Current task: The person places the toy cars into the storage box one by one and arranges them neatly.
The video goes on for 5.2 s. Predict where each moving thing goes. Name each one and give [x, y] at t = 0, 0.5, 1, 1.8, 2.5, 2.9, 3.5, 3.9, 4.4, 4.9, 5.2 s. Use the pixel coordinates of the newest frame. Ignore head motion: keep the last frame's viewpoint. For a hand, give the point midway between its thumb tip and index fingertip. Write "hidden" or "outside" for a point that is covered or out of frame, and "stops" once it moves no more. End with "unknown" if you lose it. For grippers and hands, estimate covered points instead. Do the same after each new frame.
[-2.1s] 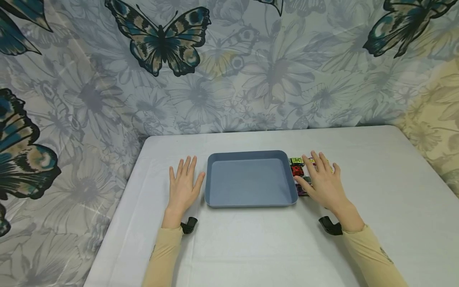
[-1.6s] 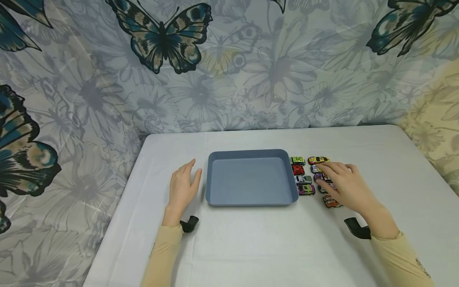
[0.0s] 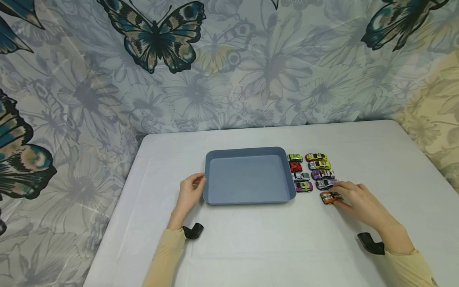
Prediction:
orange and white toy car: [331, 197] [329, 197] [317, 185] [270, 168] [242, 159] [231, 158] [220, 161] stops
right hand: [339, 198] [334, 197] [325, 185] [279, 170] [248, 160] [237, 159] [225, 162] [222, 162] [222, 162] [231, 160] [245, 160]

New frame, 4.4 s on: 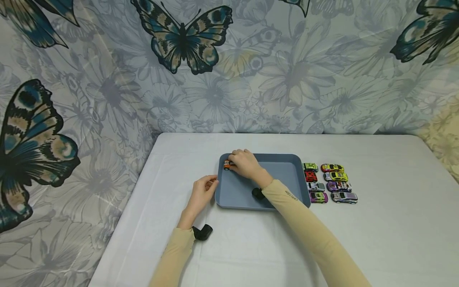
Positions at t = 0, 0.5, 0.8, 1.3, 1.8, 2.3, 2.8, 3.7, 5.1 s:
silver toy car: [344, 197] [344, 197] [344, 197] [344, 197] [344, 197] [344, 197] [347, 197] [343, 191] [284, 170]
right hand: [236, 165] [246, 164] [261, 165] [300, 172] [336, 190] [348, 198] [355, 199] [352, 194] [292, 171]

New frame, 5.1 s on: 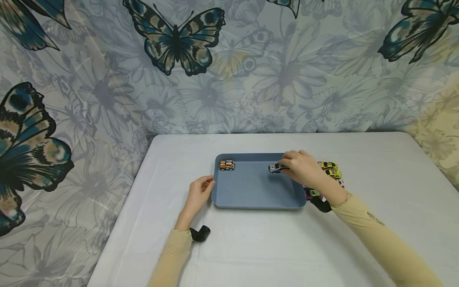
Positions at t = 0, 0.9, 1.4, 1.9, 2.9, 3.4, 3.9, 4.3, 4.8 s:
silver toy car: [279, 168] [246, 170] [236, 172] [230, 172] stops
right hand: [287, 170] [253, 172] [242, 173] [236, 173] [233, 175] [245, 169] [275, 169] [298, 173] [328, 179]

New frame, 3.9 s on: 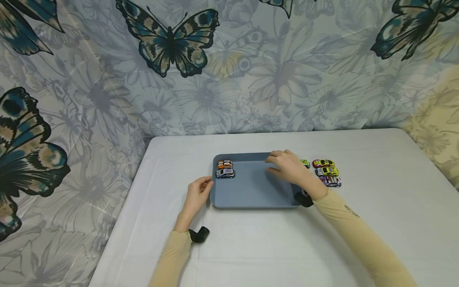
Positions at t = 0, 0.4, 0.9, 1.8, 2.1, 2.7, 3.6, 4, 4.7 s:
purple and white toy car: [331, 181] hidden hidden [331, 181] [331, 181] [331, 181] [322, 165] [306, 161] [269, 165]
right hand: [272, 168] [295, 172] [325, 177] [340, 181] [340, 182] [340, 182] [332, 167] [315, 162] [278, 167]

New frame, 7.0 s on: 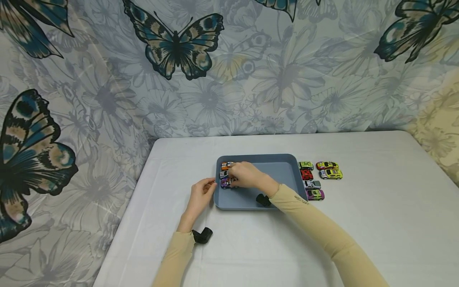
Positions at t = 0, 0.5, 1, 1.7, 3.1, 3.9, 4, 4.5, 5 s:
yellow and white toy car: [331, 173] [331, 173] [331, 173] hidden [332, 174] [331, 174] [331, 173] [331, 173] [323, 168]
right hand: [237, 185] [236, 185] [241, 177] [297, 169] [342, 175] [342, 174] [343, 175] [344, 175] [332, 170]

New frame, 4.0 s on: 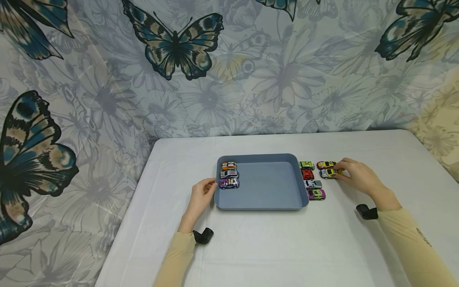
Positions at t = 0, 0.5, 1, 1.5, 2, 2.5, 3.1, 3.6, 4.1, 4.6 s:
yellow and white toy car: [331, 173] [332, 173] [324, 167] [299, 167] [274, 173] [254, 182] [238, 189] [232, 192] [229, 192] [229, 192]
right hand: [343, 174] [345, 175] [332, 169] [308, 168] [284, 175] [263, 184] [248, 190] [242, 191] [238, 192] [237, 193]

